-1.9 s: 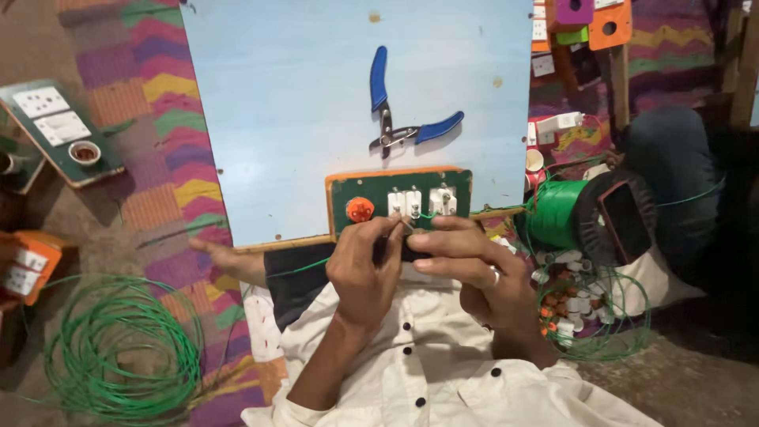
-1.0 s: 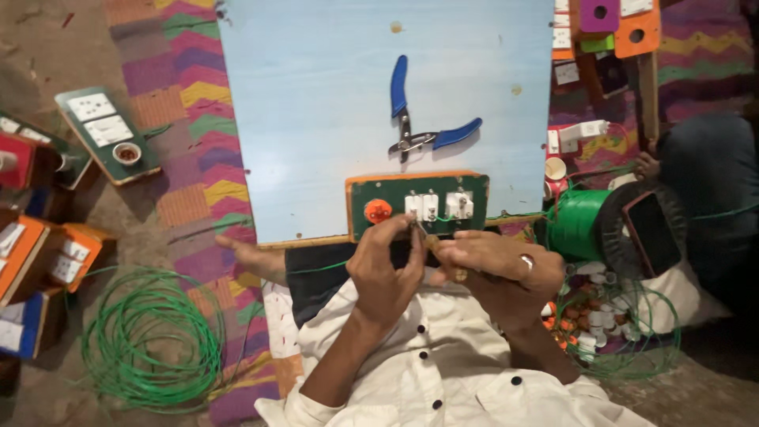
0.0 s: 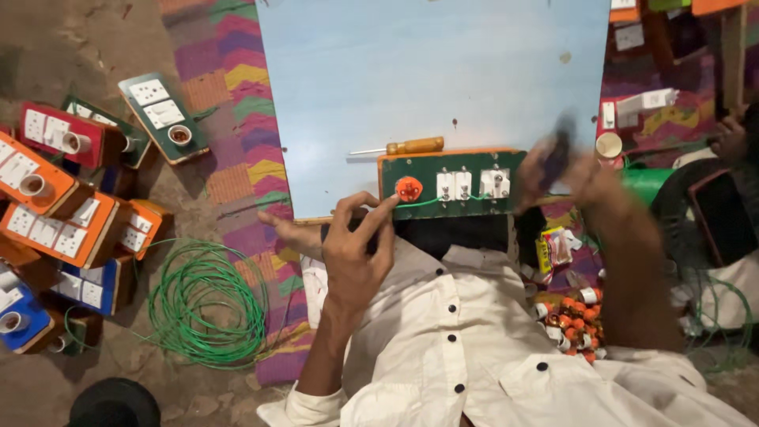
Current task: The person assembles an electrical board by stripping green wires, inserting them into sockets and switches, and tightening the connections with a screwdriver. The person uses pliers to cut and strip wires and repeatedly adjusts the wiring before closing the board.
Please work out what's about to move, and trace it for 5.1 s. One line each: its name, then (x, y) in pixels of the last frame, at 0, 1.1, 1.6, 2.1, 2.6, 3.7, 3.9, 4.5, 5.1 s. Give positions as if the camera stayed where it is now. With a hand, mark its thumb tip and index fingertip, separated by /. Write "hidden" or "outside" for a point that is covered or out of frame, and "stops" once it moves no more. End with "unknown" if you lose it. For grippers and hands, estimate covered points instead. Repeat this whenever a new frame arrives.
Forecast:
blue-handled wire stripper pliers: (555, 160) (448, 259) (486, 238) (483, 234) (490, 224) (440, 70) stops
yellow-handled screwdriver: (400, 148) (400, 148) (400, 148) (400, 148) (400, 148) (464, 213) (465, 216) (467, 223) (469, 229)
long coiled green wire: (206, 305) (224, 305) (221, 301) (220, 290) (213, 288) (196, 296) (192, 298) (186, 304) (194, 302)
short green wire piece: hidden (426, 211) (430, 211) (446, 208) hidden (435, 211) (433, 212) hidden hidden
left hand: (388, 221)/(391, 198) (409, 256)/(411, 236) (420, 220)/(405, 231) (440, 206)/(417, 220) (476, 231)/(444, 211) (431, 204)/(393, 216) (425, 204)/(390, 220) (422, 204)/(388, 218) (413, 211)/(396, 193)
right hand: (575, 147)/(529, 179) (445, 266)/(457, 242) (472, 241)/(493, 213) (479, 241)/(496, 202) (493, 233)/(508, 205) (473, 209)/(485, 184) (429, 205)/(437, 190) (422, 273)/(413, 261) (433, 227)/(443, 207)

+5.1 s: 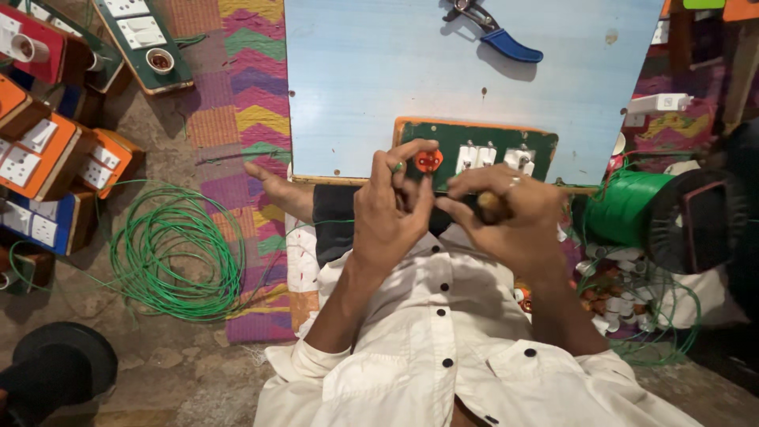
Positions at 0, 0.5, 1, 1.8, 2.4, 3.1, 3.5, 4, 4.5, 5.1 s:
yellow-handled screwdriver: (489, 205) (472, 219) (475, 206) (474, 213) (483, 214) (469, 217) (468, 227) (467, 218) stops
long coiled green wire: (178, 251) (192, 250) (195, 250) (193, 246) (214, 237) (211, 238) (199, 240) (208, 236) (197, 238) (210, 233)
left hand: (428, 180)/(413, 157) (425, 173)/(399, 175) (426, 175)/(402, 177) (423, 170)/(398, 179) (442, 182)/(426, 181) (438, 194)/(423, 188) (421, 200)/(385, 205) (426, 199)/(417, 217) (403, 196)/(396, 208) (419, 174)/(412, 165)
right hand: (448, 199)/(463, 178) (445, 185)/(456, 176) (445, 177)/(450, 163) (447, 176)/(458, 168) (450, 178)/(462, 170) (446, 187)/(440, 176) (448, 193)/(438, 186) (443, 196)/(438, 182) (449, 194)/(444, 188) (444, 183)/(453, 171)

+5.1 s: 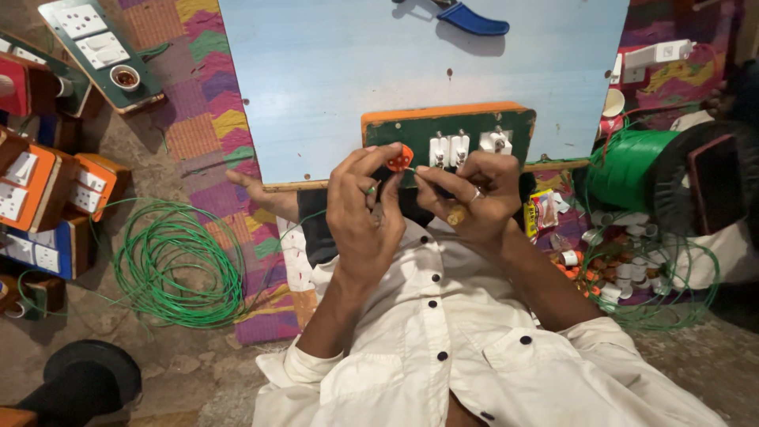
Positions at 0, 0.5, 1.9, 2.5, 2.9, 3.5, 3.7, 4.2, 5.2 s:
yellow-handled screwdriver: (457, 213) (448, 212) (386, 202) (403, 198) (501, 196) (565, 186) (566, 184) (551, 193) (537, 182)
long coiled green wire: (178, 263) (178, 262) (152, 280) (168, 272) (176, 269) (194, 252) (191, 253) (194, 247) (191, 243)
left hand: (394, 173)/(382, 167) (394, 172)/(377, 181) (405, 171)/(388, 170) (405, 188)/(389, 169) (407, 172)/(383, 196) (510, 177)/(501, 161) (510, 175)/(496, 164) (510, 179)/(478, 188) (468, 200)/(479, 172)
right hand: (425, 177)/(429, 167) (422, 175)/(425, 164) (417, 213)/(416, 219) (400, 220)/(391, 208) (532, 238)/(576, 220) (570, 211)/(612, 201) (581, 208)/(626, 191) (569, 236)/(567, 225) (556, 235)/(572, 228)

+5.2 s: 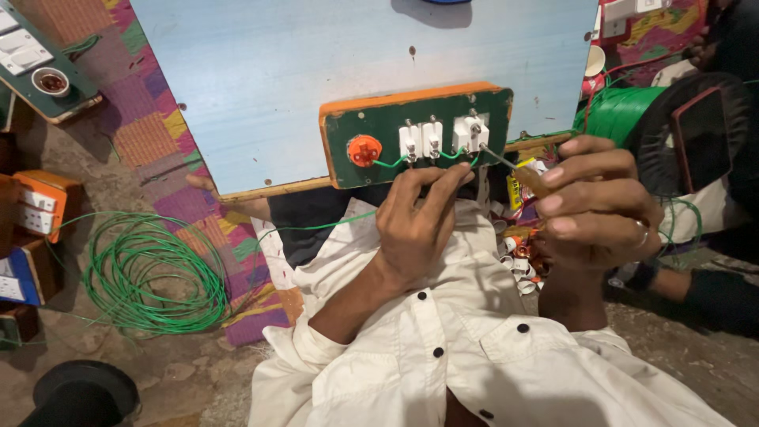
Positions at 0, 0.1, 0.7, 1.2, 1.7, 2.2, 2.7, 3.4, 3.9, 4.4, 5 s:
green and orange switchboard: (416, 134) (415, 134) (411, 128) (412, 128) (417, 131) (416, 130) (290, 66) (354, 116) (401, 120) (400, 120) (396, 128)
blue-handled wire stripper pliers: outside outside outside outside outside outside (440, 41) (460, 91) outside outside outside
yellow-handled screwdriver: (525, 176) (523, 175) (532, 170) (528, 165) (619, 81) (390, 78) (390, 78) (390, 78) (390, 78) (372, 81) hidden
long coiled green wire: (155, 273) (156, 270) (152, 278) (151, 276) (141, 288) (145, 294) (160, 295) (121, 320) (118, 324) (111, 321) (112, 320)
left hand: (453, 190)/(462, 161) (453, 191)/(463, 160) (488, 160)/(481, 133) (464, 157)/(482, 128) (497, 142)/(482, 134) (499, 145)/(485, 111) (342, 106)/(242, 34) (362, 146)/(323, 68) (457, 170)/(448, 105) (431, 161)/(454, 131) (437, 166)/(445, 138)
right hand: (549, 227)/(565, 217) (543, 225)/(562, 219) (550, 198)/(575, 193) (540, 195)/(555, 183) (659, 98)/(681, 71) (396, 43)/outside unknown

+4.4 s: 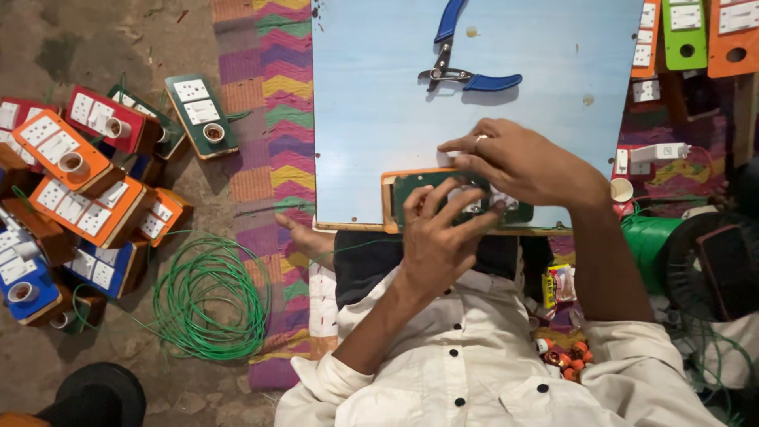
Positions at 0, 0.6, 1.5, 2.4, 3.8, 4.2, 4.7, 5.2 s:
green and orange switchboard: (457, 199) (453, 204) (442, 205) stops
blue-handled wire stripper pliers: (451, 68) (451, 68) (451, 68) (451, 68) (431, 269) (434, 289) (476, 255) (520, 258)
short green wire piece: hidden hidden hidden hidden (438, 235) (438, 235) (437, 236) (482, 234)
left hand: (478, 233)/(499, 211) (482, 235)/(493, 213) (386, 261)/(388, 247) (393, 213)/(377, 210) (406, 267)/(403, 252) (416, 278)/(381, 302) (423, 236)/(398, 247) (477, 245)/(442, 240)
right hand: (457, 160)/(448, 149) (525, 156)/(524, 156) (503, 170)/(498, 174) (462, 117)/(458, 29) (434, 281)/(439, 248) (426, 303)/(434, 286) (463, 265)/(484, 230) (503, 277)/(515, 242)

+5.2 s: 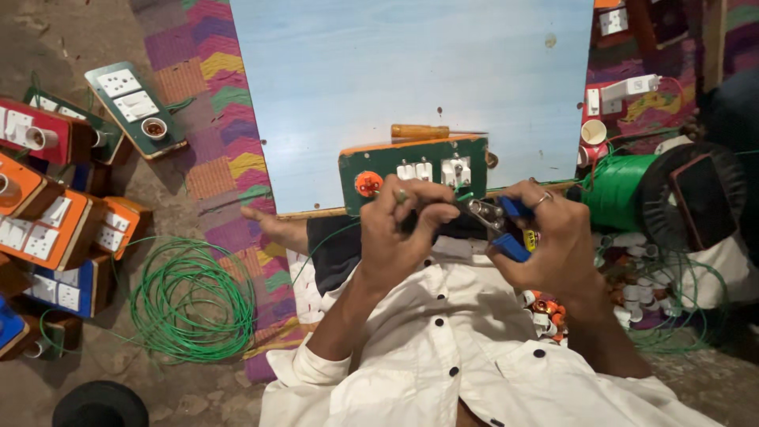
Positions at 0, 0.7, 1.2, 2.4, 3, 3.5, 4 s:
blue-handled wire stripper pliers: (498, 222) (395, 41) stops
long coiled green wire: (190, 300) (176, 306) (171, 302) (182, 311) (179, 305) (180, 302) (183, 299)
short green wire piece: (460, 197) (400, 190) hidden (458, 198) (454, 197) (448, 196) (444, 197)
left hand: (455, 211)/(417, 210) (377, 199)/(402, 198) (384, 214)/(386, 193) (452, 224)/(451, 217) (437, 219)/(438, 206) (421, 226)/(431, 202) (421, 227)/(425, 200)
right hand: (486, 240)/(495, 201) (420, 177)/(424, 129) (424, 188)/(424, 178) (484, 207)/(460, 216) (472, 224)/(470, 210) (475, 218)/(482, 220) (462, 204)/(462, 215)

